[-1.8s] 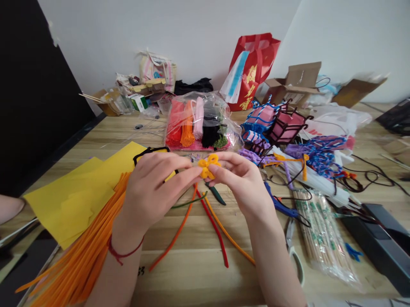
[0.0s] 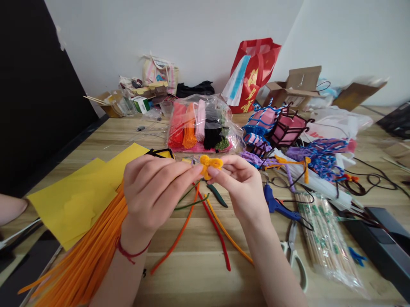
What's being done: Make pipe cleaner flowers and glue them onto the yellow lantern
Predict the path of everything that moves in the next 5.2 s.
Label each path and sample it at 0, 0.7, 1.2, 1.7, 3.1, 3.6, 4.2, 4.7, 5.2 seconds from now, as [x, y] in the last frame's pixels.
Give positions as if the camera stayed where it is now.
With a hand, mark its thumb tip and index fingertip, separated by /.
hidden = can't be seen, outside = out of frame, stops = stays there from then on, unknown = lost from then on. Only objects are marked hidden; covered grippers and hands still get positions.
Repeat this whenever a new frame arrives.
yellow-orange pipe cleaner flower: [209, 165] [209, 166] [208, 163] [204, 166] [195, 175] [194, 174] [189, 166] [200, 171] [196, 168]
left hand: [193, 176]/[207, 176] [201, 164]/[200, 171] [199, 169]/[200, 172] [203, 166]/[200, 169] [194, 177]/[194, 186] [198, 175]/[196, 186] [185, 171]/[191, 171] [194, 179]/[199, 174] [195, 170]/[198, 183]
right hand: [207, 171]/[217, 165] [208, 175]/[220, 170] [207, 169]/[212, 160] [210, 173]/[201, 171] [197, 171]/[203, 174] [198, 180]/[201, 181] [199, 170]/[198, 178] [205, 178]/[209, 175] [206, 174]/[204, 173]

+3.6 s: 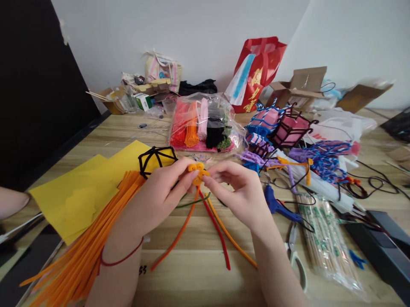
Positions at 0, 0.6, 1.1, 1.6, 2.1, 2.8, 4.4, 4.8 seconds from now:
yellow-orange pipe cleaner flower: [198, 172] [193, 164] [204, 170] [200, 166] [200, 166] [200, 165] [202, 170] [201, 163]
left hand: [201, 174]/[199, 184] [188, 169]/[195, 169] [198, 177]/[203, 173] [199, 168]/[202, 181] [201, 168]/[201, 182] [199, 162]/[202, 170] [205, 169]/[197, 174] [202, 165]/[199, 163]
right hand: [201, 178]/[205, 179] [203, 168]/[202, 177] [209, 177]/[213, 173] [210, 172]/[208, 172] [208, 174]/[207, 173] [204, 173]/[193, 191] [212, 183]/[205, 182] [205, 176]/[209, 176]

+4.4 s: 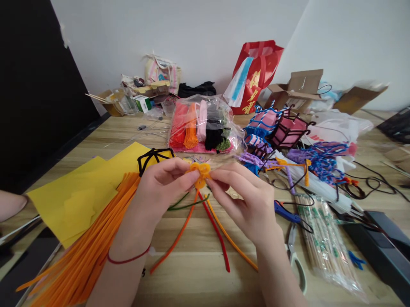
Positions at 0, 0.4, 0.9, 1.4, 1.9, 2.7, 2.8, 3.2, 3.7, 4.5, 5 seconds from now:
yellow-orange pipe cleaner flower: [201, 172] [200, 164] [207, 168] [205, 167] [204, 164] [208, 170] [207, 169] [209, 166] [208, 167] [213, 166] [213, 166]
left hand: [204, 171]/[196, 175] [201, 167]/[198, 165] [207, 172]/[204, 165] [207, 168]/[200, 172] [202, 165]/[200, 166] [207, 169]/[202, 171] [206, 168]/[201, 171] [206, 166]/[205, 169] [200, 168]/[201, 167] [202, 173]/[209, 170] [201, 166]/[199, 172]
right hand: [211, 185]/[204, 184] [204, 177]/[208, 177] [213, 170]/[216, 175] [214, 177]/[214, 175] [213, 164]/[209, 178] [210, 178]/[216, 179] [209, 177]/[216, 177] [209, 172]/[211, 172] [212, 169]/[213, 168] [208, 173]/[213, 165] [213, 173]/[211, 166]

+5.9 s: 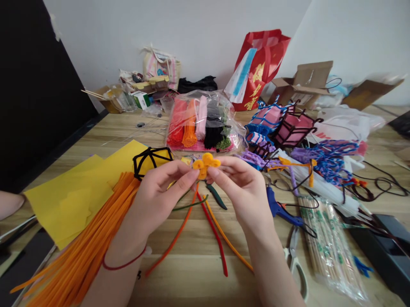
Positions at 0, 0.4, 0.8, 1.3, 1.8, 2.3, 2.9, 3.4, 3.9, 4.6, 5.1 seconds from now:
yellow-orange pipe cleaner flower: [206, 165] [206, 169] [207, 175] [207, 169] [204, 178] [204, 185] [206, 180] [206, 179] [206, 182] [212, 181] [210, 180]
left hand: [200, 171]/[197, 184] [191, 179]/[206, 172] [193, 184]/[209, 178] [197, 180]/[205, 175] [195, 176]/[199, 178] [194, 176]/[196, 179] [202, 177]/[200, 180] [204, 175]/[203, 182] [205, 176]/[199, 179] [202, 179]/[200, 182] [200, 177]/[199, 180]
right hand: [206, 171]/[212, 162] [207, 172]/[209, 168] [204, 178]/[203, 174] [209, 173]/[208, 167] [208, 181]/[205, 171] [206, 184]/[201, 180] [202, 192]/[202, 180] [204, 181]/[200, 183] [212, 179]/[190, 182] [211, 182]/[203, 183] [211, 178]/[198, 180]

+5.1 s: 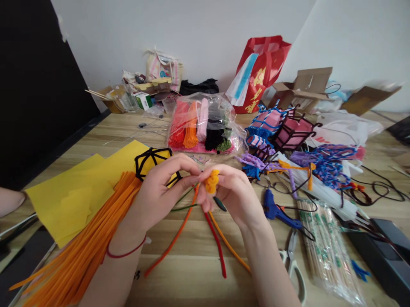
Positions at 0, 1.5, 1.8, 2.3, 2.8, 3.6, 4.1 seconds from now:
yellow-orange pipe cleaner flower: [212, 181] [214, 178] [206, 177] [208, 180] [211, 172] [207, 179] [211, 183]
left hand: [202, 177]/[201, 180] [201, 180]/[204, 179] [202, 182]/[204, 172] [204, 178]/[204, 174] [191, 179]/[205, 176] [186, 192]/[205, 182] [194, 197]/[216, 191]
right hand: [213, 179]/[200, 181] [214, 179]/[203, 177] [219, 176]/[196, 174] [209, 181]/[198, 173] [209, 173]/[209, 173] [204, 182]/[209, 177] [208, 183]/[211, 181]

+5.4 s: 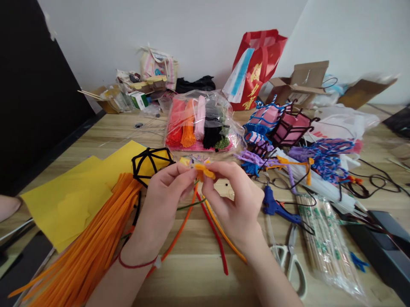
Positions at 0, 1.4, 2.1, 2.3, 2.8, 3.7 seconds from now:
left hand: [200, 170]/[189, 188] [192, 182]/[202, 178] [202, 171]/[192, 181] [196, 167]/[195, 179] [193, 178]/[206, 173] [194, 174]/[194, 175]
right hand: [208, 179]/[202, 173] [206, 175]/[213, 172] [208, 176]/[206, 173] [208, 169]/[209, 167] [206, 172]/[207, 167] [204, 179]/[197, 173]

